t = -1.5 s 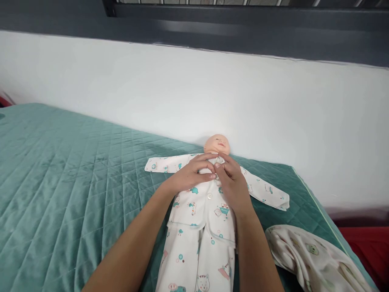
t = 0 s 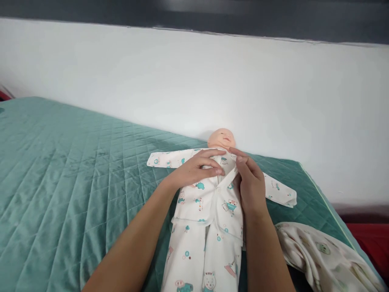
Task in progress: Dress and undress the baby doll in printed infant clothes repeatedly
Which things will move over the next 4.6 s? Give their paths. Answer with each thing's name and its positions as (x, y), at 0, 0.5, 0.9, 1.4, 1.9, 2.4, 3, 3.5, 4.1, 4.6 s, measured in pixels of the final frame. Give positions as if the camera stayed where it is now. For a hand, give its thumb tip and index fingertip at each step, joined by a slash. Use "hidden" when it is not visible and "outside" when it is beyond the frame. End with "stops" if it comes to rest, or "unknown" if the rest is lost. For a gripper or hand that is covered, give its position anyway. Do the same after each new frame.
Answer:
white printed baby shirt: (211, 193) (210, 196) (210, 196) (197, 187) (186, 185) (182, 187) (177, 186) stops
left hand: (223, 171)/(224, 176) (216, 194)/(216, 191) (218, 185)/(213, 186) (201, 148)/(191, 159) (198, 154)/(195, 157) (195, 153)/(194, 148) (182, 149)/(184, 145) (178, 153)/(178, 150) stops
right hand: (238, 158)/(231, 163) (230, 160)/(225, 170) (217, 168)/(211, 180) (249, 156)/(238, 155) (242, 164)/(243, 165) (240, 166)/(242, 159) (263, 178)/(257, 166) (256, 167)/(256, 167) (261, 167)/(259, 170) (218, 155)/(214, 149)

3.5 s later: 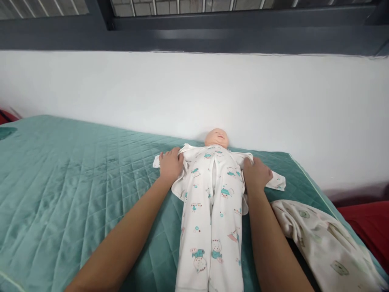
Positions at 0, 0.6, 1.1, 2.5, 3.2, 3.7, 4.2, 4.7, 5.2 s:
white printed baby shirt: (180, 183) (182, 182) (182, 184) (187, 180) (184, 189) (184, 181) (182, 186) (248, 195) (248, 194)
baby doll: (214, 174) (214, 174) (214, 174) (223, 176) (218, 177) (221, 177) (221, 177) (220, 167) (213, 167)
left hand: (181, 154)/(180, 151) (182, 155)/(181, 153) (183, 154)/(182, 151) (171, 160)/(177, 155) (174, 160)/(176, 154) (174, 161)/(175, 154) (178, 164)/(180, 149) (247, 167)/(245, 166) (246, 169)/(247, 159)
right hand: (249, 159)/(250, 160) (254, 160)/(253, 162) (215, 151)/(211, 146) (197, 152)/(196, 150) (165, 170)/(158, 167) unknown

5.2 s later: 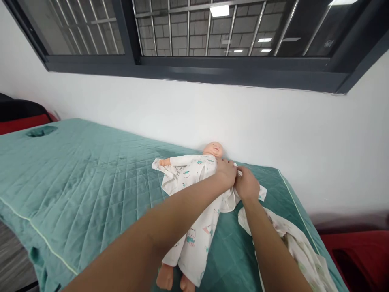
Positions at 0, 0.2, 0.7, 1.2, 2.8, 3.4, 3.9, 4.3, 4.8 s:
white printed baby pants: (196, 231) (196, 231) (196, 231) (196, 231) (196, 231) (196, 231) (179, 201) (177, 207) (176, 214)
baby doll: (201, 172) (195, 170) (197, 171) (191, 165) (191, 174) (190, 170) stops
left hand: (230, 177)/(233, 168) (225, 176)/(226, 167) (229, 178)/(231, 176) (220, 169)/(223, 167) (180, 167)/(179, 159) (181, 159)/(183, 156) (186, 165)/(186, 156) (185, 165)/(183, 163) (180, 168)/(181, 169)

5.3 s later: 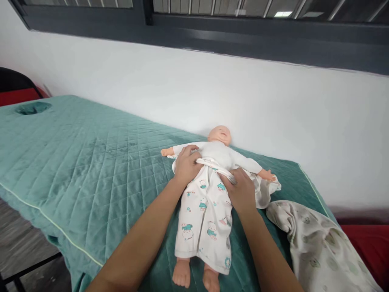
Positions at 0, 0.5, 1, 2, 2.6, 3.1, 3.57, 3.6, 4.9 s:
white printed baby pants: (205, 213) (204, 214) (204, 213) (203, 217) (207, 223) (207, 227) (207, 226) (207, 226) (209, 211)
left hand: (200, 159)/(200, 160) (198, 159)/(200, 159) (199, 159)/(200, 158) (197, 166)/(197, 169) (192, 194)/(193, 199) (193, 192)/(193, 196) (194, 193)/(192, 197) (194, 193)/(192, 197) (190, 208)/(191, 212)
right hand: (222, 173)/(228, 179) (220, 179)/(225, 184) (220, 178)/(225, 178) (216, 178)/(224, 186) (230, 189)/(227, 184) (229, 197)/(232, 202) (228, 199)/(232, 204) stops

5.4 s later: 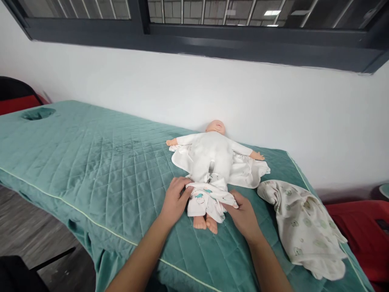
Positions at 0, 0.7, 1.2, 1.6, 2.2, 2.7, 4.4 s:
white printed baby pants: (208, 200) (207, 197) (208, 197) (205, 203) (206, 239) outside hidden
left hand: (192, 185)/(195, 186) (192, 189)/(192, 198) (202, 223)/(198, 193) (192, 212)/(195, 195) (188, 234)/(200, 214) outside/(182, 268) unknown
right hand: (221, 198)/(227, 203) (216, 196)/(218, 189) (220, 198)/(219, 194) (204, 230)/(210, 218) (217, 247)/(213, 235) unknown

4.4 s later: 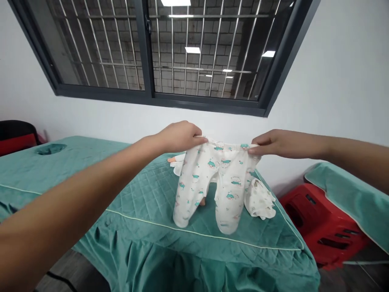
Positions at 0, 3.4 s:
white printed baby pants: (216, 174) (163, 196)
left hand: (206, 139)/(193, 144) (159, 178)/(156, 173)

